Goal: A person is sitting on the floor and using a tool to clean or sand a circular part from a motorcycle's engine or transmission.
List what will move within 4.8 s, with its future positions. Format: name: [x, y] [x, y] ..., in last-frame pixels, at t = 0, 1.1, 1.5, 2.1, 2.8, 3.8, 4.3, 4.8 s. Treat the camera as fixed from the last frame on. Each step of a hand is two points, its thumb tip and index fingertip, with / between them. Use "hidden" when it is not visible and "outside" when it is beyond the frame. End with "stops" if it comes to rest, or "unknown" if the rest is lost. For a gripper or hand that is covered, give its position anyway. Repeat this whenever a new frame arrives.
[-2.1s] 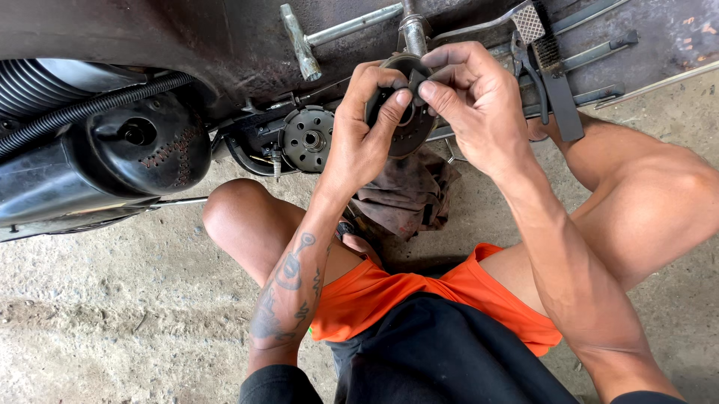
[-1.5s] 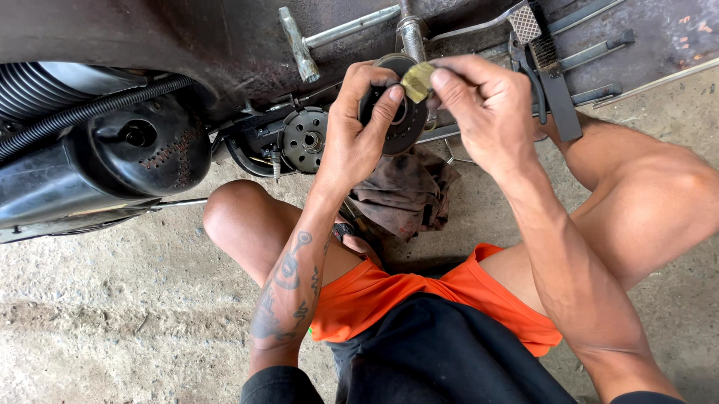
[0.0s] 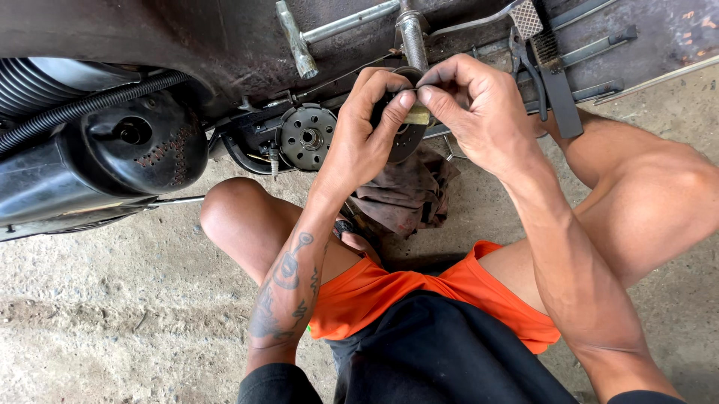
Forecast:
round dark metal clutch plate: [394, 114] [389, 114] [395, 128] [389, 117] [387, 118] [383, 129] [387, 118] [387, 118]
left hand: [410, 95]/[411, 96] [404, 95]/[406, 91] [400, 94]/[400, 105] [400, 95]/[404, 93] [403, 94]/[402, 92] [401, 98]/[409, 96] [395, 99]/[398, 97] [396, 97]/[397, 97]
right hand: [423, 91]/[422, 91] [421, 91]/[419, 88] [413, 94]/[412, 89] [418, 92]/[416, 88] [416, 86]/[416, 88] [415, 92]/[407, 89] [412, 97]/[406, 92] [409, 99]/[407, 90]

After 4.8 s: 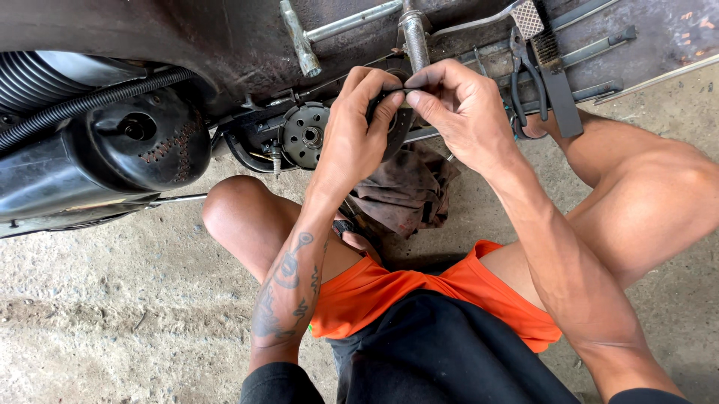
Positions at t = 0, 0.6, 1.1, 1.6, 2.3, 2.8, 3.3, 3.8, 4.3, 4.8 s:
small folded piece of sandpaper: [407, 98] [410, 97] [414, 89] [412, 88] [415, 88] [419, 82] [411, 87] [424, 78] [406, 83] [409, 87]
left hand: [399, 93]/[400, 94] [401, 95]/[404, 99] [407, 92]/[409, 97] [410, 94]/[408, 86] [407, 90]/[407, 99] [397, 105]/[405, 56] [393, 104]/[401, 55] stops
right hand: [412, 96]/[410, 87] [416, 88]/[414, 84] [420, 91]/[414, 83] [422, 89]/[418, 80] [420, 87]/[419, 87] [423, 82]/[429, 74] [410, 90]/[414, 82] [425, 81]/[432, 72] [410, 86]/[419, 83] [415, 89]/[413, 81]

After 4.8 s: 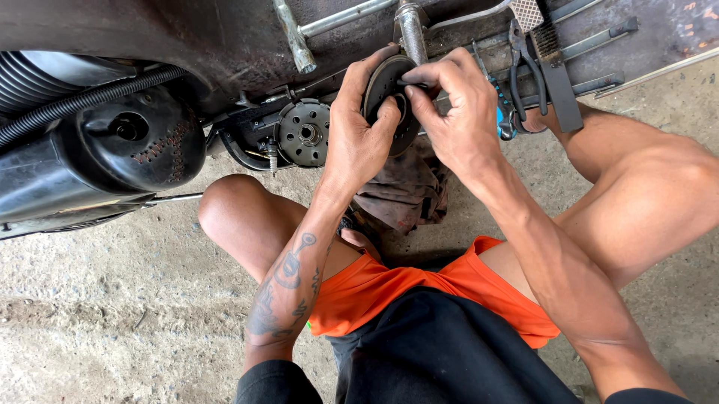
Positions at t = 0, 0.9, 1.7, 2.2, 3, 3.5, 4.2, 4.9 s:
small folded piece of sandpaper: [406, 83] [404, 80] [420, 73] [409, 81] [412, 86] [411, 82] [405, 86] [412, 80]
right hand: [411, 86]/[409, 77] [408, 86]/[405, 73] [419, 77]/[422, 69] [414, 86]/[408, 73] [411, 86]/[414, 80] [415, 84]/[414, 76] [404, 92]/[405, 83] [417, 82]/[417, 78]

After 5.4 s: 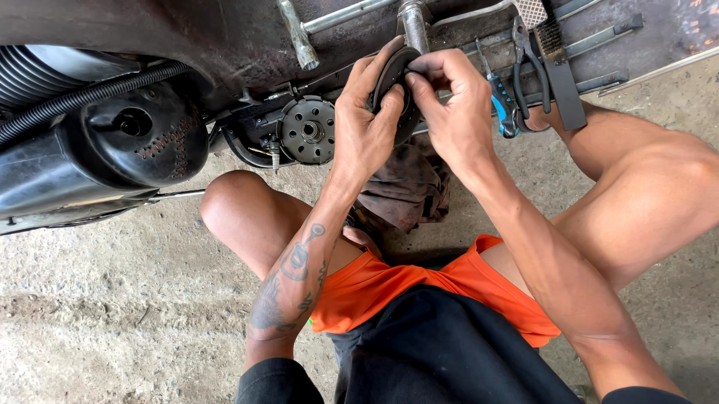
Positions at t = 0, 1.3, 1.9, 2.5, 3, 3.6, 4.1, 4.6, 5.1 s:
small folded piece of sandpaper: [410, 73] [416, 76] [408, 75] [410, 77] [412, 80] [411, 78] [426, 72] [421, 79] [463, 51]
left hand: [396, 86]/[398, 38] [405, 93]/[413, 49] [397, 84]/[402, 37] [397, 83]/[399, 36] [401, 90]/[405, 44] [397, 85]/[403, 40] [407, 92]/[415, 45] [407, 95]/[416, 50] [375, 70]/[377, 29]
right hand: [412, 75]/[413, 70] [414, 81]/[410, 78] [411, 74]/[415, 63] [418, 78]/[412, 64] [418, 84]/[413, 76] [419, 79]/[416, 70] [419, 82]/[419, 76] [421, 79]/[417, 81] [464, 54]/[466, 47]

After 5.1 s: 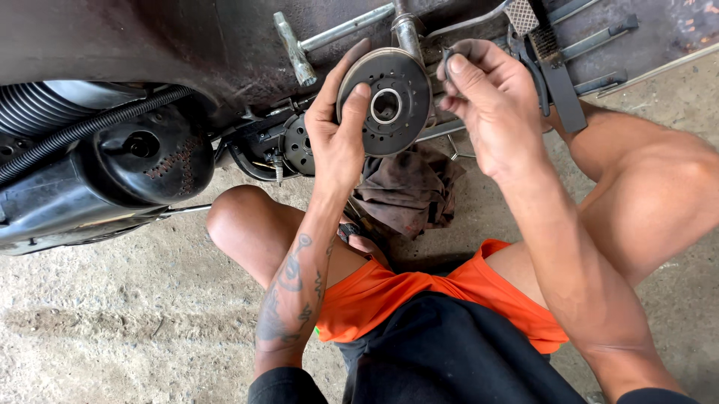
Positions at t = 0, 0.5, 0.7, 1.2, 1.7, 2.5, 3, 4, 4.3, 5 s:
round dark metal clutch plate: [384, 102] [401, 99] [405, 108] [413, 104] [404, 99] [403, 101] [405, 99] [408, 91] [402, 86] [398, 102]
small folded piece of sandpaper: [449, 62] [452, 67] [451, 66] [468, 54] [414, 81] [420, 78] [420, 83] [423, 78] [477, 41] [434, 79]
left hand: [363, 85]/[363, 46] [383, 85]/[389, 62] [403, 94]/[399, 83] [400, 95]/[404, 82] [396, 95]/[396, 70] [405, 104]/[406, 76] [405, 102]/[408, 74] [409, 102]/[403, 71] [382, 89]/[377, 64] [367, 85]/[370, 90]
right hand: [450, 65]/[451, 58] [453, 69]/[445, 71] [445, 73]/[444, 69] [464, 56]/[467, 50] [419, 83]/[424, 81] [418, 82]/[416, 81] [423, 81]/[427, 73] [423, 80]/[419, 86] [473, 48]/[473, 41] [432, 82]/[430, 78]

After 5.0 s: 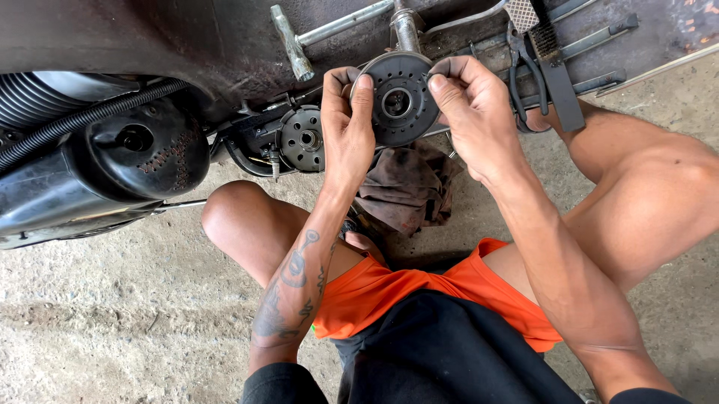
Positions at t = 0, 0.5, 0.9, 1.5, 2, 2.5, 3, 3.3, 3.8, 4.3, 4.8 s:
round dark metal clutch plate: [395, 100] [401, 99] [400, 99] [409, 90] [400, 99] [405, 98] [409, 85] [406, 95] [391, 91] [384, 89] [388, 84]
small folded piece of sandpaper: [431, 76] [414, 82] [412, 80] [430, 73] [417, 81] [444, 60] [451, 7] [447, 19] [396, 72] [395, 75] [403, 68]
left hand: [363, 81]/[367, 87] [383, 86]/[392, 67] [388, 93]/[398, 72] [410, 99]/[414, 68] [403, 108]/[407, 74] [381, 99]/[388, 72] [387, 92]/[391, 67] [386, 85]/[390, 78] [373, 88]/[368, 75] [376, 92]/[370, 87] [386, 91]/[387, 85]
right hand: [430, 80]/[428, 75] [421, 86]/[425, 84] [418, 81]/[421, 80] [430, 75]/[426, 73] [419, 82]/[421, 83] [442, 65]/[445, 64] [449, 6]/[444, 19] [445, 22]/[441, 23] [406, 72]/[405, 68] [399, 73]/[402, 68] [404, 69]/[407, 75]

